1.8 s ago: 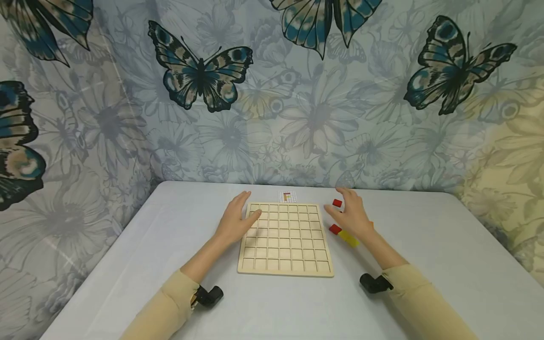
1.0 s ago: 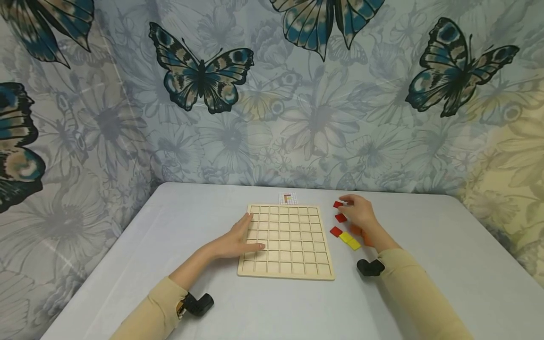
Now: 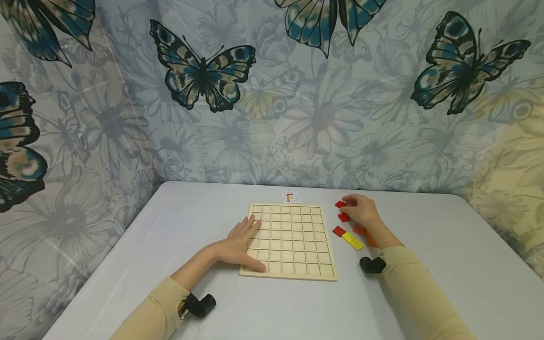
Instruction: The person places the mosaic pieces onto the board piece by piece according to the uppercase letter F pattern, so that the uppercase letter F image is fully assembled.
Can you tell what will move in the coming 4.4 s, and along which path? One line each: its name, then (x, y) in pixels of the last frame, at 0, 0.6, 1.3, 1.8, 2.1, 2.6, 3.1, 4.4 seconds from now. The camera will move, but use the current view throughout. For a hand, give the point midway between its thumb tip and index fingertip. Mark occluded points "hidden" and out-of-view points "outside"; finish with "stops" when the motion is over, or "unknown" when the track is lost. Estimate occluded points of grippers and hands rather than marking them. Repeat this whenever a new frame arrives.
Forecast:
red square tile: (341, 204) (335, 202) (307, 207) (293, 213) (285, 215) (279, 218) stops
right hand: (350, 205) (344, 203) (315, 209) (302, 215) (295, 219) (289, 220) (286, 217) (306, 211)

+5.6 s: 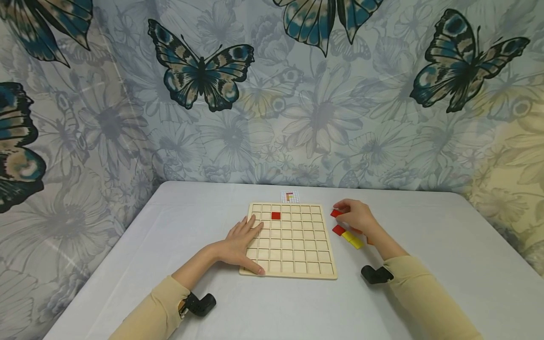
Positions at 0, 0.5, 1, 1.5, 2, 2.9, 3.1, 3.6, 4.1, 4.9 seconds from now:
red square tile: (336, 213) (335, 212) (328, 209) (312, 212) (294, 214) (286, 216) stops
right hand: (344, 213) (344, 212) (337, 210) (320, 211) (302, 215) (295, 215) (296, 214) (314, 212) (337, 227) (341, 224)

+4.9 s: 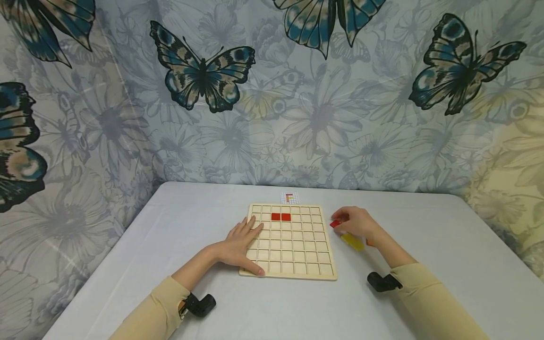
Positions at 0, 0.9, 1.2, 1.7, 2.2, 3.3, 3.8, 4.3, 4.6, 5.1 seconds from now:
red square tile: (335, 224) (334, 222) (327, 217) (310, 219) (301, 218) (296, 217) stops
orange square tile: (358, 230) (358, 230) (358, 230) (358, 230) (358, 230) (358, 230) (358, 230) (358, 231) (349, 226) (346, 224)
right hand: (341, 225) (342, 224) (336, 219) (316, 220) (308, 218) (312, 214) (343, 216) (359, 229) (352, 225) (353, 225)

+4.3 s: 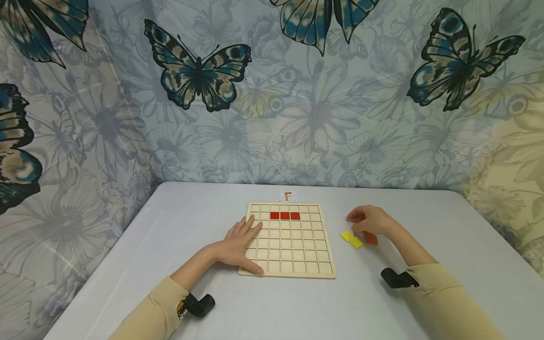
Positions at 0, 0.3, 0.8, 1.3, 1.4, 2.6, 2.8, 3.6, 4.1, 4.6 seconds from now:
orange square tile: (357, 229) (348, 223) (345, 221) (337, 218) (331, 217) (296, 223) (292, 224) (278, 224) stops
right hand: (358, 226) (351, 223) (352, 223) (344, 218) (339, 217) (303, 224) (298, 225) (285, 226) stops

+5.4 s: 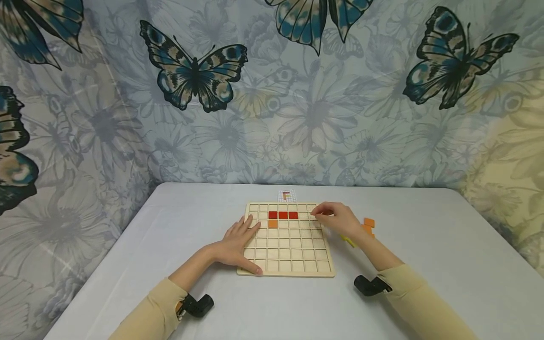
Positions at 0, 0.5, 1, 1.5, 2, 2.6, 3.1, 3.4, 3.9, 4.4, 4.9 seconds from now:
orange square tile: (369, 222) (369, 222) (369, 222) (350, 215) (348, 214) (330, 215) (313, 220) (304, 223) (294, 228) (279, 232) (273, 233)
right hand: (322, 216) (364, 214) (371, 214) (357, 215) (357, 216) (338, 214) (320, 219) (311, 223) (301, 228) (286, 233) (281, 235)

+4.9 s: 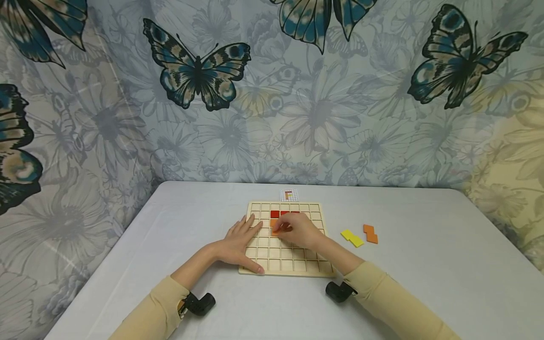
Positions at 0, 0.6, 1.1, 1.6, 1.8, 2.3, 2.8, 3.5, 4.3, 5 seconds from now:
orange square tile: (368, 229) (368, 229) (368, 229) (367, 228) (366, 228) (365, 228) (359, 227) (357, 226) (335, 229) (318, 232)
right hand: (283, 234) (285, 231) (312, 225) (335, 226) (344, 225) (368, 224) (362, 227) (363, 227) (342, 228) (324, 233)

